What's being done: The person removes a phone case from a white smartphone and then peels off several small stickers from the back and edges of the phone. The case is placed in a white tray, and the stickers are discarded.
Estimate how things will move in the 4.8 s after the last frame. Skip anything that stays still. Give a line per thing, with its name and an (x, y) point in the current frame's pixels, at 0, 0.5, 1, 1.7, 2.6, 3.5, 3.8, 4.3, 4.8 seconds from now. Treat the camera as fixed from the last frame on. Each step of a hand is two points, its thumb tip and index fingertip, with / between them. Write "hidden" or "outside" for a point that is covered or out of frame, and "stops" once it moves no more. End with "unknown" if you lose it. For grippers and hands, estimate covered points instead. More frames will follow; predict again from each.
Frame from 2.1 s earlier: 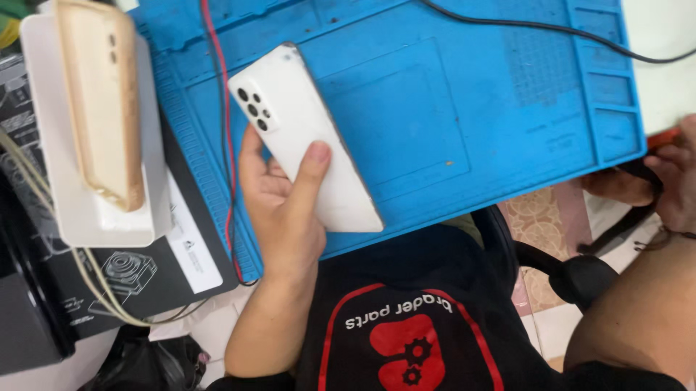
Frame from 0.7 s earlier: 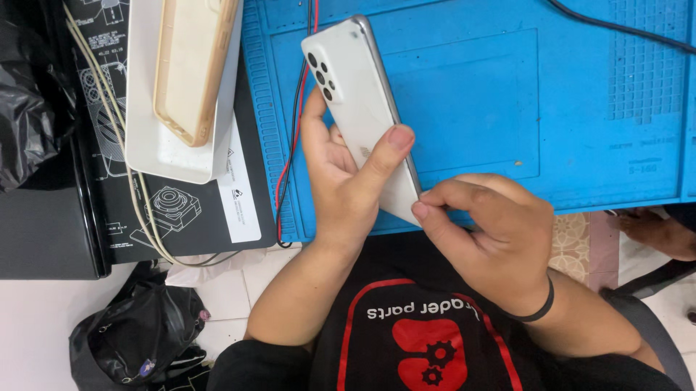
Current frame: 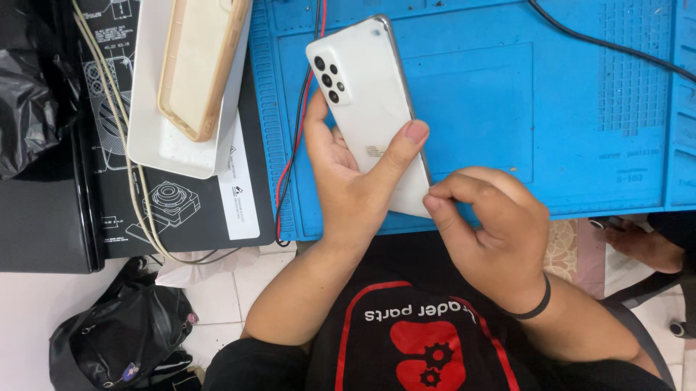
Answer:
white smartphone: (370, 115) (378, 121) (373, 124) (374, 129) (382, 133) (386, 133) (397, 138) (371, 112) (360, 103)
small clear sticker: hidden hidden hidden hidden hidden hidden (436, 219) (497, 260) hidden
left hand: (418, 128)/(351, 82) (420, 134)/(345, 85) (416, 138)/(341, 88) (416, 138)/(346, 95) (427, 141)/(348, 96) (431, 141)/(350, 94) (442, 148)/(368, 96) (398, 118)/(344, 82) (387, 115)/(331, 72)
right hand: (430, 196)/(442, 188) (445, 196)/(458, 184) (441, 190)/(437, 189) (436, 195)/(442, 186) (440, 190)/(447, 183) (440, 202)/(454, 169) (443, 218)/(450, 212) (507, 273)/(545, 247) outside

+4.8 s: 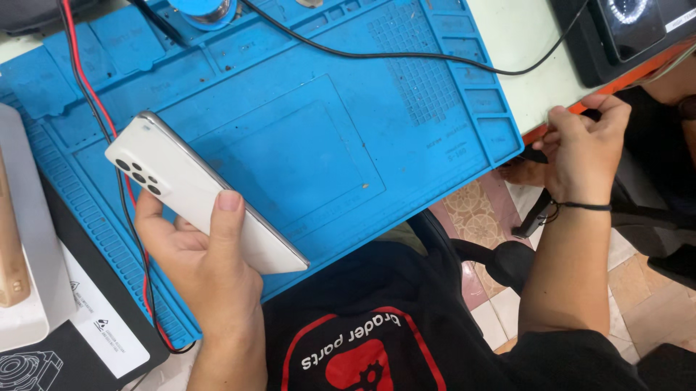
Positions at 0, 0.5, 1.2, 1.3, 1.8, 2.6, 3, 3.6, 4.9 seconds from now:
white smartphone: (203, 193) (232, 188) (285, 210) (285, 218) (291, 221) (290, 205) (301, 204) (306, 191) (304, 209)
left hand: (232, 197)/(162, 173) (257, 189)/(193, 169) (259, 232)/(223, 189) (264, 229)/(214, 190) (276, 230)/(165, 183) (256, 214)/(189, 173) (272, 222)/(192, 183) (263, 258)/(183, 193) (255, 260)/(190, 209)
right hand: (561, 110)/(589, 100) (478, 181)/(484, 161) (360, 227)/(372, 200) (345, 241)/(357, 219) (347, 235)/(357, 217) (348, 216)/(359, 199) (360, 210)/(369, 189) (384, 196)/(365, 161) (378, 201)/(355, 182)

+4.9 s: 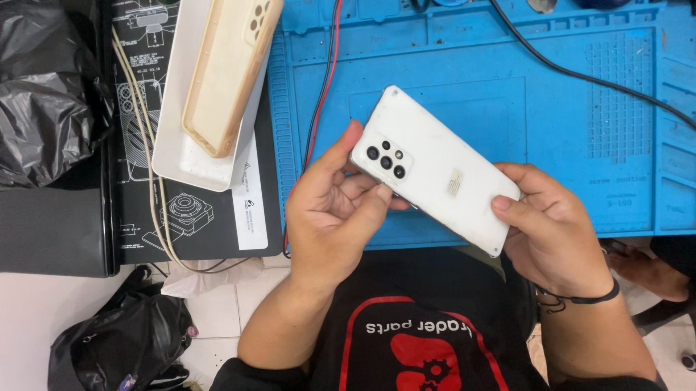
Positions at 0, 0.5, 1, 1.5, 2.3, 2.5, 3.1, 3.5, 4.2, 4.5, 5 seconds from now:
white smartphone: (434, 171) (438, 176) (411, 204) (393, 205) (426, 238) (426, 244) (435, 242) (395, 208) (403, 175) (415, 176) (415, 192)
left hand: (381, 189)/(357, 122) (386, 189)/(364, 135) (311, 187)/(332, 112) (311, 143)/(373, 114) (387, 137)/(424, 135) (398, 141)/(434, 142) (402, 133)/(444, 145) (314, 71)/(391, 104) (327, 116)/(366, 52) (340, 143)/(393, 73) (341, 151)/(402, 83)
right hand: (500, 197)/(481, 172) (502, 201)/(479, 178) (481, 211)/(446, 201) (433, 214)/(439, 176) (435, 206)/(441, 165) (446, 219)/(436, 144) (453, 191)/(440, 153) (427, 232)/(420, 178) (409, 256)/(429, 221) (413, 254)/(430, 228) (416, 263)/(431, 226)

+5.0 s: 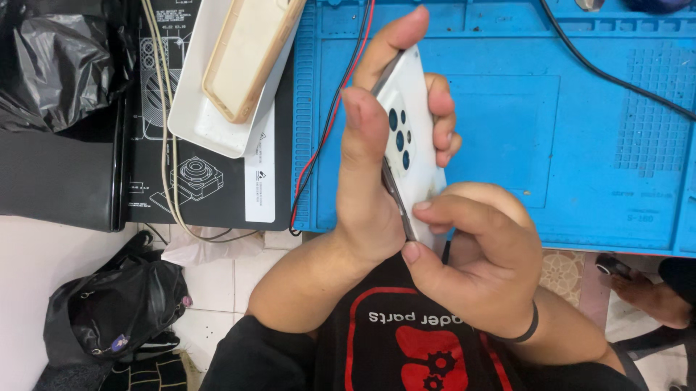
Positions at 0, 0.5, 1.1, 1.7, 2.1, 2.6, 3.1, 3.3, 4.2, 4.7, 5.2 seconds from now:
white smartphone: (414, 163) (419, 174) (430, 206) (445, 206) (431, 185) (429, 189) (424, 175) (419, 170) (374, 191) (350, 169) (386, 175)
small clear sticker: hidden hidden hidden hidden hidden (446, 201) (440, 203) (436, 211) (582, 197) outside hidden
left hand: (340, 104)/(415, 48) (365, 102)/(430, 60) (411, 66)/(452, 50) (453, 98)/(468, 84) (439, 66)/(435, 67) (470, 93)/(425, 78) (450, 68)/(414, 70) (429, 53)/(416, 67) (336, 75)/(361, 92) (309, 69)/(348, 86) (359, 63)/(370, 73)
right hand: (408, 245)/(428, 208) (423, 232)/(438, 218) (445, 224)/(488, 190) (454, 220)/(482, 222) (442, 221)/(493, 158) (451, 205)/(484, 166) (452, 206)/(477, 184) (451, 219)/(475, 198) (634, 218)/(651, 180) outside (651, 224)/(692, 220)

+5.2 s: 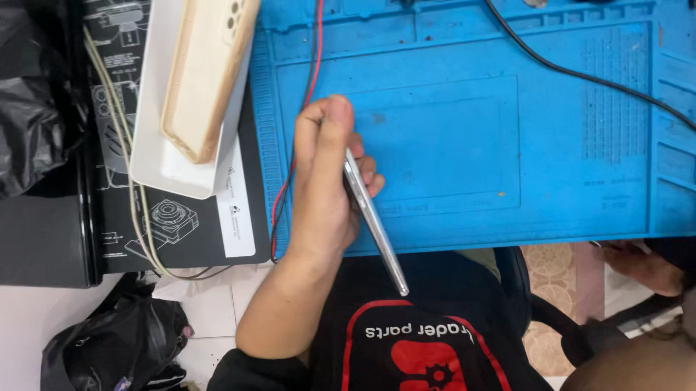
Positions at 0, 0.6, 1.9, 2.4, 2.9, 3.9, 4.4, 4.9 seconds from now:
white smartphone: (371, 212) (338, 210) (363, 221) (378, 213) (364, 209) (288, 208) (343, 232) (350, 253)
small clear sticker: hidden hidden hidden hidden (398, 273) (579, 272) hidden hidden
left hand: (327, 107)/(341, 109) (267, 149)/(304, 109) (328, 156)/(328, 110) (349, 130)/(345, 110) (320, 124)/(327, 114) (212, 174)/(267, 139) (246, 196)/(328, 148) (259, 201)/(374, 151)
right hand: (639, 219)/(678, 211) (378, 307)/(395, 266) (407, 283)/(420, 271) (425, 274)/(438, 284) (410, 269)/(412, 231) (607, 302)/(658, 259) outside unknown

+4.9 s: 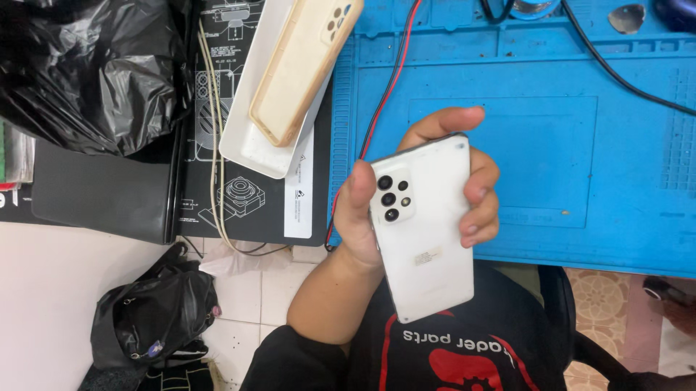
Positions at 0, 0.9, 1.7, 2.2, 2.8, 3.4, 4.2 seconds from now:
white smartphone: (423, 228) (418, 208) (415, 213) (421, 216) (443, 214) (515, 177) (495, 90)
left hand: (345, 167)/(460, 134) (329, 143)/(410, 103) (357, 172)/(403, 133) (364, 172)/(409, 136) (359, 167)/(399, 132) (438, 196)/(420, 120) (505, 72)/(491, 36)

